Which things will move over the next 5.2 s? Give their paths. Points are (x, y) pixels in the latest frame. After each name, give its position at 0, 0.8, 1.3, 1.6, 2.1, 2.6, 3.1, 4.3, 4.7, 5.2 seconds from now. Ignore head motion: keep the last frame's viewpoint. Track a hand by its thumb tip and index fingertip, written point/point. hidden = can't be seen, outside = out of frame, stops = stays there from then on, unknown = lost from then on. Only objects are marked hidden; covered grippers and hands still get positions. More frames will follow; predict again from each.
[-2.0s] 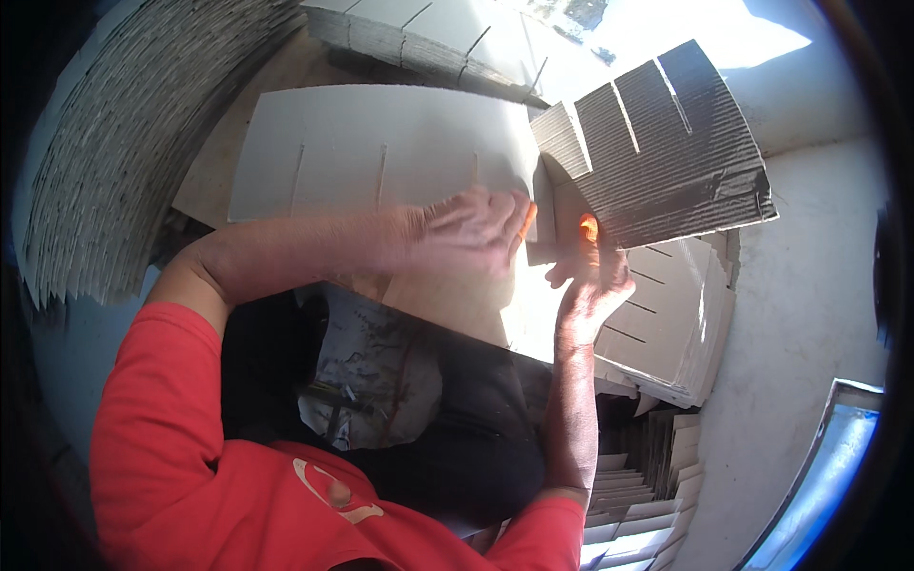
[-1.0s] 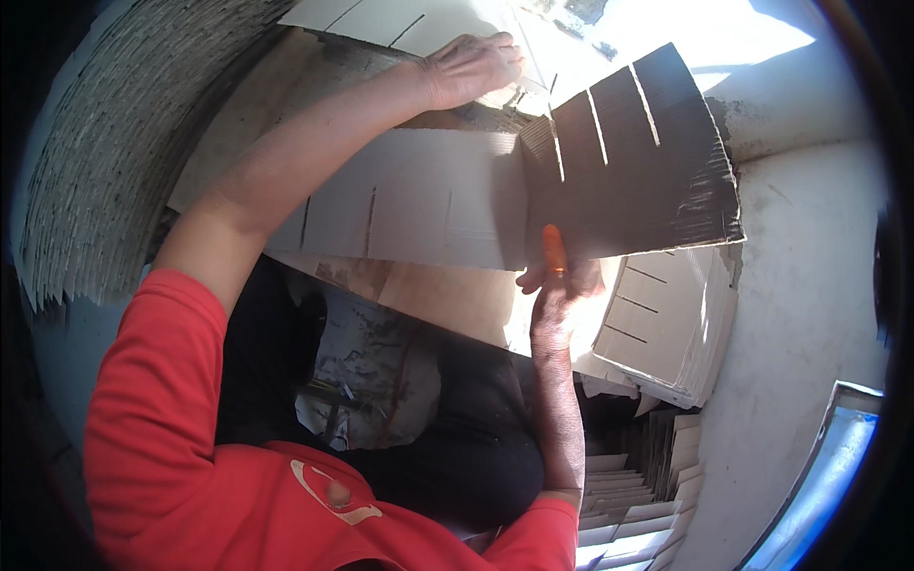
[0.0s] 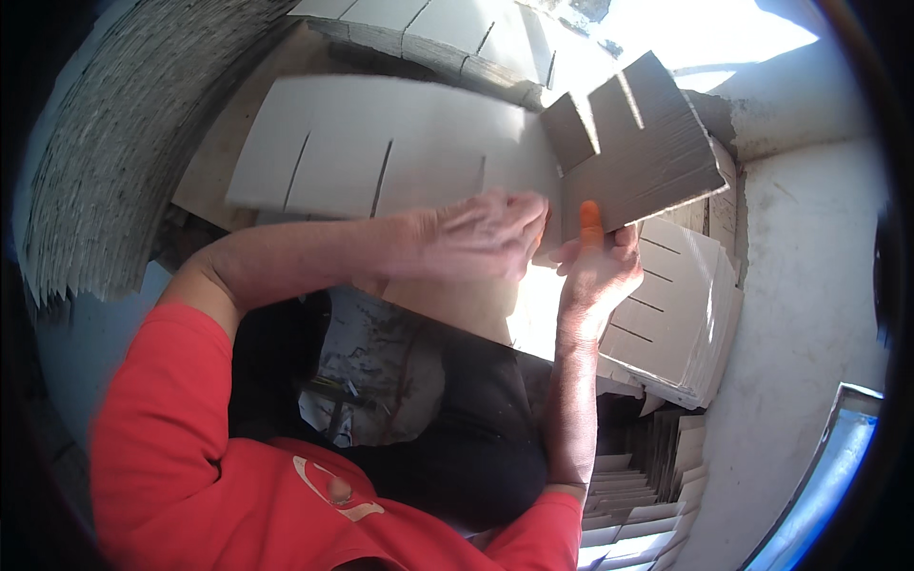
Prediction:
short slotted cardboard divider: (628, 154) (614, 162) (612, 161) (612, 159) (613, 163) (616, 175) (629, 177) (621, 170) (625, 154) (582, 257)
long slotted cardboard strip: hidden hidden hidden hidden hidden hidden hidden hidden (454, 278) (443, 236)
long slotted cardboard strip: (393, 150) (412, 190) (412, 192) (414, 190) (415, 189) (415, 220) hidden hidden (459, 264) (457, 194)
long slotted cardboard strip: (436, 20) (424, 24) (412, 33) (421, 28) (426, 30) (409, 77) (403, 156) (434, 210) (485, 251) (473, 166)
long slotted cardboard strip: hidden hidden hidden hidden hidden hidden (443, 37) (440, 57) (398, 142) (464, 137)
left hand: (499, 228)/(508, 211) (501, 59)/(508, 55) (495, 73)/(498, 69) (507, 66)/(503, 67) (515, 82)/(527, 74) (510, 147)/(521, 133) (512, 250)/(519, 238) (540, 122)/(558, 109) (535, 192)/(551, 173) (436, 149)/(444, 102)
right hand: (593, 225)/(590, 210) (575, 222)/(577, 217) (571, 229)/(578, 209) (572, 217)/(570, 223) (573, 222)/(572, 223) (592, 218)/(602, 213) (614, 224)/(616, 223) (590, 244)/(624, 210) (597, 218)/(668, 173) (621, 164)/(636, 123)

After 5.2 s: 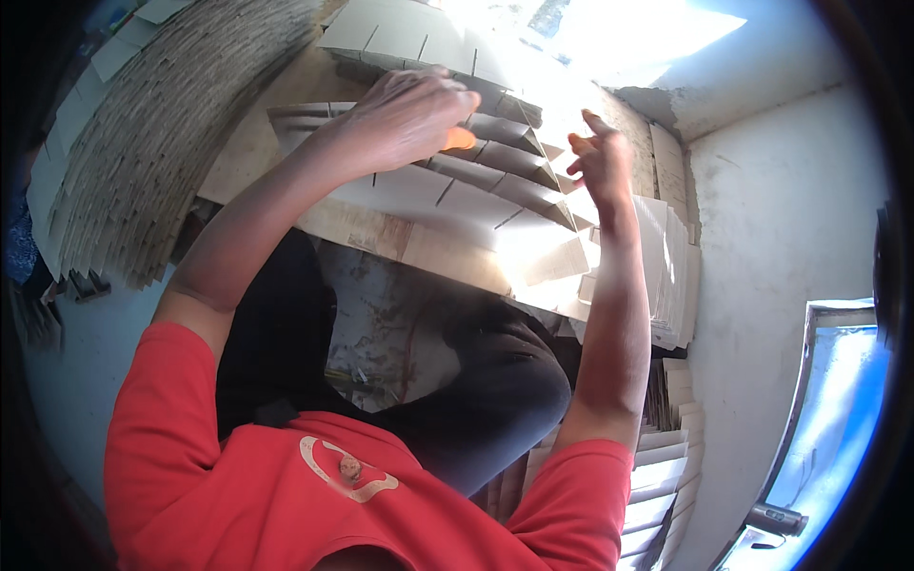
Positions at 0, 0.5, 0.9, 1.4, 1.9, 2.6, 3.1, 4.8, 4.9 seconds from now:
long slotted cardboard strip: (457, 171) (457, 171) (457, 171) (439, 183) (424, 168) (435, 196) stops
long slotted cardboard strip: (478, 147) (465, 151) (428, 142) (428, 142) (428, 142) (401, 144) (395, 145) (407, 139) (407, 139)
long slotted cardboard strip: (478, 124) (463, 127) (396, 106) stops
short slotted cardboard divider: (638, 257) (638, 257) (636, 239) (666, 174) (588, 166) (569, 161) (542, 171) (502, 201) (502, 201)
left hand: (459, 133)/(461, 103) (453, 142)/(461, 118) (451, 183)/(465, 153) (434, 217)/(434, 212) (439, 218)/(440, 212) (427, 170)/(422, 172) (433, 177)/(424, 178) (394, 133)/(405, 102) (391, 134)/(402, 104)
right hand: (577, 143)/(585, 114) (614, 289)/(662, 281) (643, 285)/(665, 288) (693, 234)/(724, 205) (621, 224)/(657, 169) (601, 223)/(636, 171) (593, 228)/(619, 171) (625, 293)/(662, 286) (628, 292)/(663, 287)

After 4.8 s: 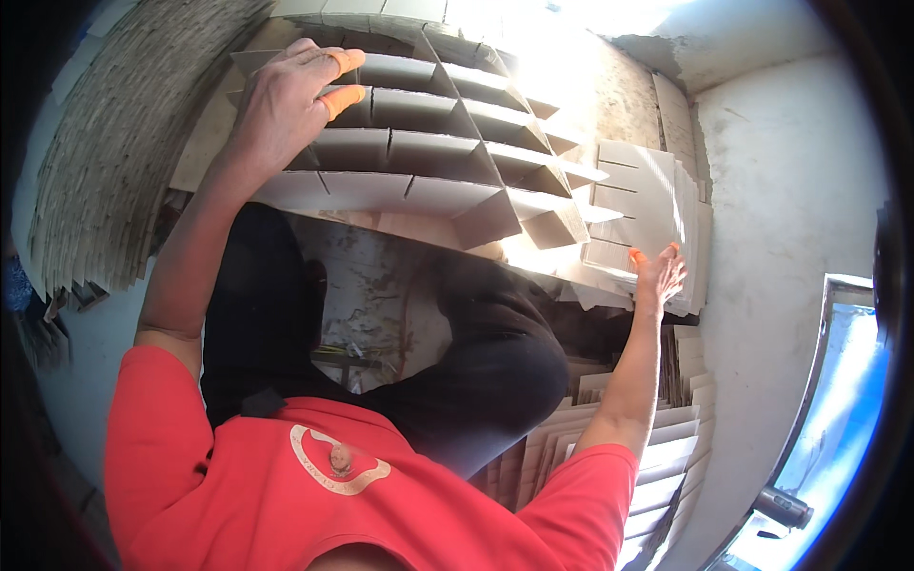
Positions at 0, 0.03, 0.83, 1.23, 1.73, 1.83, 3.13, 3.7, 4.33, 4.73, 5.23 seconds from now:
long slotted cardboard strip: (407, 196) (407, 196) (408, 196) (410, 190) (411, 190) (408, 189) (409, 201) (409, 201) (409, 201) (367, 191) (362, 196)
short slotted cardboard divider: (633, 204) (633, 204) (516, 87) (451, 88) (415, 101) (397, 94) (397, 141) stops
short slotted cardboard divider: hidden hidden (637, 223) (637, 223) (637, 223) (637, 223) (637, 223) (644, 184) (639, 75) (229, 99) (248, 121)
left hand: (349, 89)/(357, 52) (346, 90)/(353, 55) (356, 193)/(358, 183) (360, 188)/(348, 193) (365, 176)/(369, 174) (365, 176)/(370, 173) (360, 205)/(366, 167) (353, 197)/(360, 161) (293, 184)/(295, 148) (293, 184)/(295, 184) (296, 183)/(300, 184)
right hand: (633, 253)/(672, 247) (636, 253)/(673, 248) (606, 152)/(647, 87) (535, 134)/(545, 64) (466, 89)/(462, 71) (446, 131)/(450, 73) (648, 201)/(674, 190) (658, 241)/(671, 254) (696, 162)/(723, 145) (427, 115)/(454, 25) (366, 144)/(355, 64)

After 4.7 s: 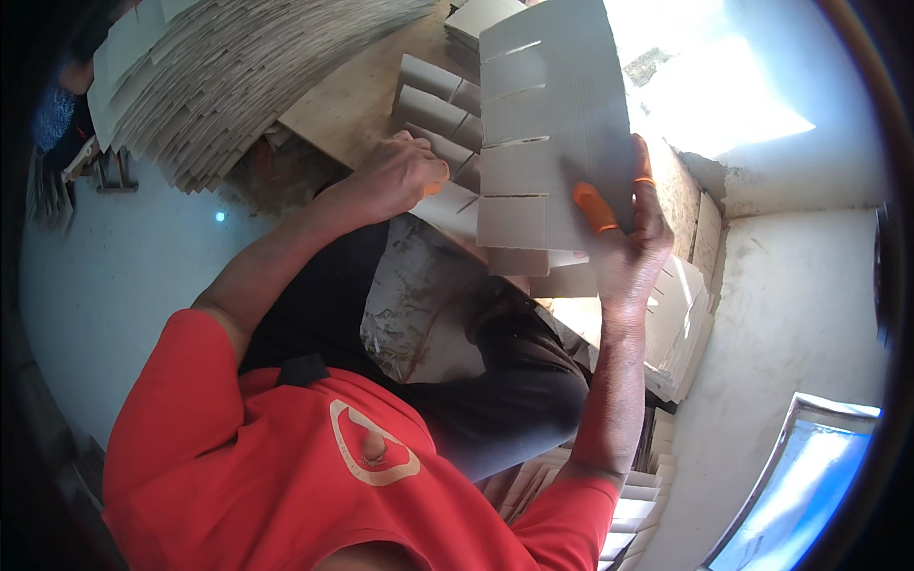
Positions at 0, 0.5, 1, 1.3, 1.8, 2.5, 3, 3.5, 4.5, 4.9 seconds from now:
short slotted cardboard divider: (621, 256) (621, 256) (621, 256) (602, 241) (592, 275) (642, 508) (618, 512) hidden hidden hidden
long slotted cardboard strip: (454, 211) (451, 214) (461, 218) (489, 225) (534, 214) (619, 541) (597, 543) hidden hidden hidden
long slotted cardboard strip: (457, 157) (457, 157) (457, 157) (504, 177) (546, 214) (621, 542) (597, 543) hidden hidden hidden
long slotted cardboard strip: (454, 121) (454, 121) (454, 121) (512, 141) (550, 212) (622, 542) (597, 543) hidden hidden hidden
long slotted cardboard strip: (450, 86) (450, 86) (450, 86) (513, 109) (554, 209) (622, 543) (597, 543) hidden hidden hidden
short slotted cardboard divider: (561, 213) (561, 213) (561, 213) (545, 211) (553, 237) (626, 530) (604, 532) hidden hidden hidden
short slotted cardboard divider: (517, 261) (517, 261) (502, 209) (492, 178) (541, 206) (608, 557) (586, 558) hidden hidden hidden
short slotted cardboard divider: (554, 131) (485, 128) (477, 134) (448, 143) (514, 153) outside outside hidden hidden hidden
short slotted cardboard divider: (668, 314) (668, 314) (668, 314) (668, 314) (668, 314) (668, 314) (668, 314) (668, 314) (720, 247) (695, 205)
left hand: (428, 182)/(431, 183) (431, 182)/(436, 185) (441, 188)/(444, 183) (443, 174)/(485, 134) (477, 127)/(502, 114) (550, 290)/(601, 277) (535, 293)/(569, 284) (529, 244)/(552, 227) (566, 104)/(571, 102) (588, 129)/(597, 127)
right hand: (590, 192)/(633, 143) (524, 185)/(543, 122) (486, 217)/(509, 148) (539, 172)/(591, 142) (534, 200)/(555, 204) (595, 569)/(623, 559) (557, 564)/(579, 561) (664, 369)/(691, 373) (678, 336)/(683, 332) (638, 257)/(636, 259)

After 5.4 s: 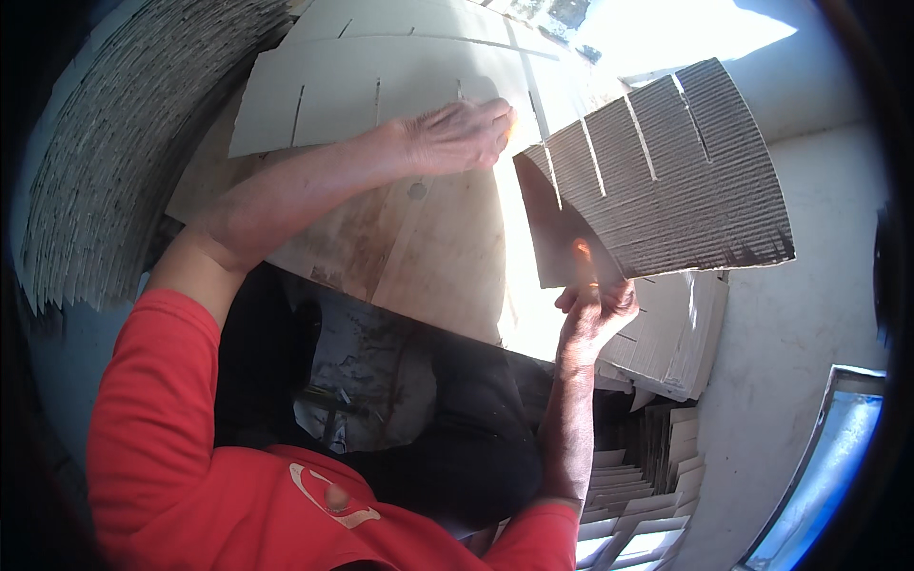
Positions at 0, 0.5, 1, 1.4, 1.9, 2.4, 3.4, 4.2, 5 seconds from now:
short slotted cardboard divider: (654, 178) (638, 160) (625, 157) (623, 156) (625, 170) (611, 178) (608, 179) (618, 184) (596, 180)
long slotted cardboard strip: (393, 97) (388, 180) (412, 207) (419, 226) (418, 249) hidden hidden hidden hidden
long slotted cardboard strip: (428, 20) (428, 20) (425, 35) (421, 72) (401, 129) (410, 227) (418, 219) hidden hidden
long slotted cardboard strip: hidden hidden hidden hidden (436, 27) (436, 27) (429, 52) (428, 220) (468, 206)
left hand: (479, 140)/(481, 133) (484, 261)/(501, 242) (495, 90)/(497, 84) (489, 154)/(498, 147) (489, 190)/(500, 183) (520, 223)/(535, 169) (507, 127)/(516, 117) (520, 179)/(525, 131) (477, 61)/(479, 54)
right hand: (586, 258)/(588, 254) (559, 232)/(563, 228) (546, 227)/(548, 233) (547, 225)/(547, 233) (588, 226)/(589, 231) (580, 247)/(574, 246) (572, 229)/(566, 237) (594, 242)/(598, 235) (572, 243)/(593, 226)

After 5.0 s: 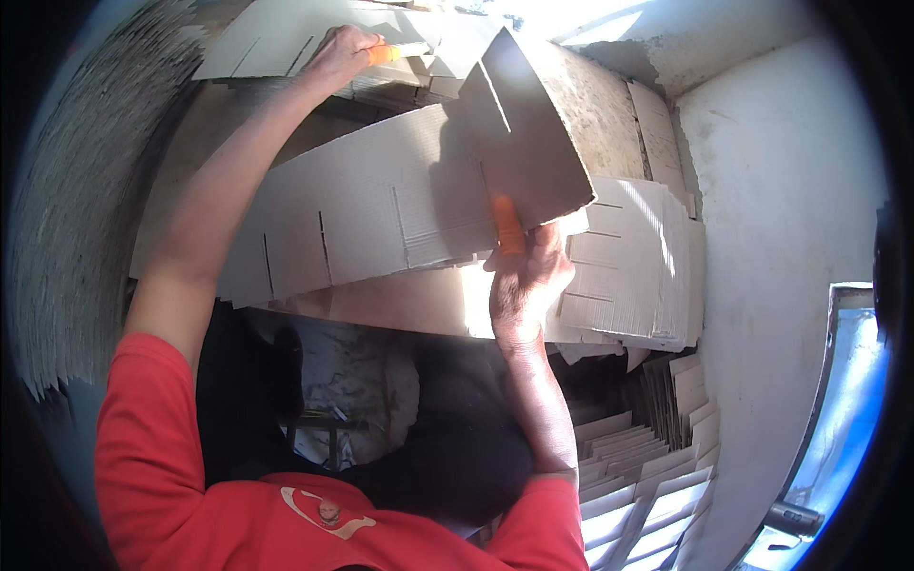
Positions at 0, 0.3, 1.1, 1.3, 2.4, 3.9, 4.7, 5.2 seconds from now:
short slotted cardboard divider: (517, 143) (518, 139) (523, 85) (449, 93) (451, 220) stops
long slotted cardboard strip: hidden hidden (359, 277) (346, 312) (310, 265) stops
long slotted cardboard strip: hidden hidden (371, 251) (340, 248) (327, 207) (305, 198) stops
long slotted cardboard strip: (357, 207) (349, 205) (256, 217) (260, 215) (282, 199) (297, 164) stops
long slotted cardboard strip: (321, 40) (311, 38) (248, 122) (173, 166) (244, 173) (292, 130) stops
bunch of short slotted cardboard dividers: (621, 260) (621, 260) (621, 260) (621, 260) (621, 260) (621, 260) (621, 260) (608, 241)
left hand: (380, 55)/(381, 48) (397, 57)/(418, 41) (424, 161)/(430, 141) (363, 151)/(365, 136) (244, 258)/(248, 230) (305, 382)/(301, 358) (478, 352)/(512, 300) (537, 339)/(548, 278)
right hand: (505, 216)/(521, 192) (510, 219)/(522, 189) (514, 193)/(575, 115) (484, 138)/(494, 42) (537, 210)/(560, 181) (563, 283)/(588, 277) (645, 290)/(672, 306) (642, 287)/(649, 309)

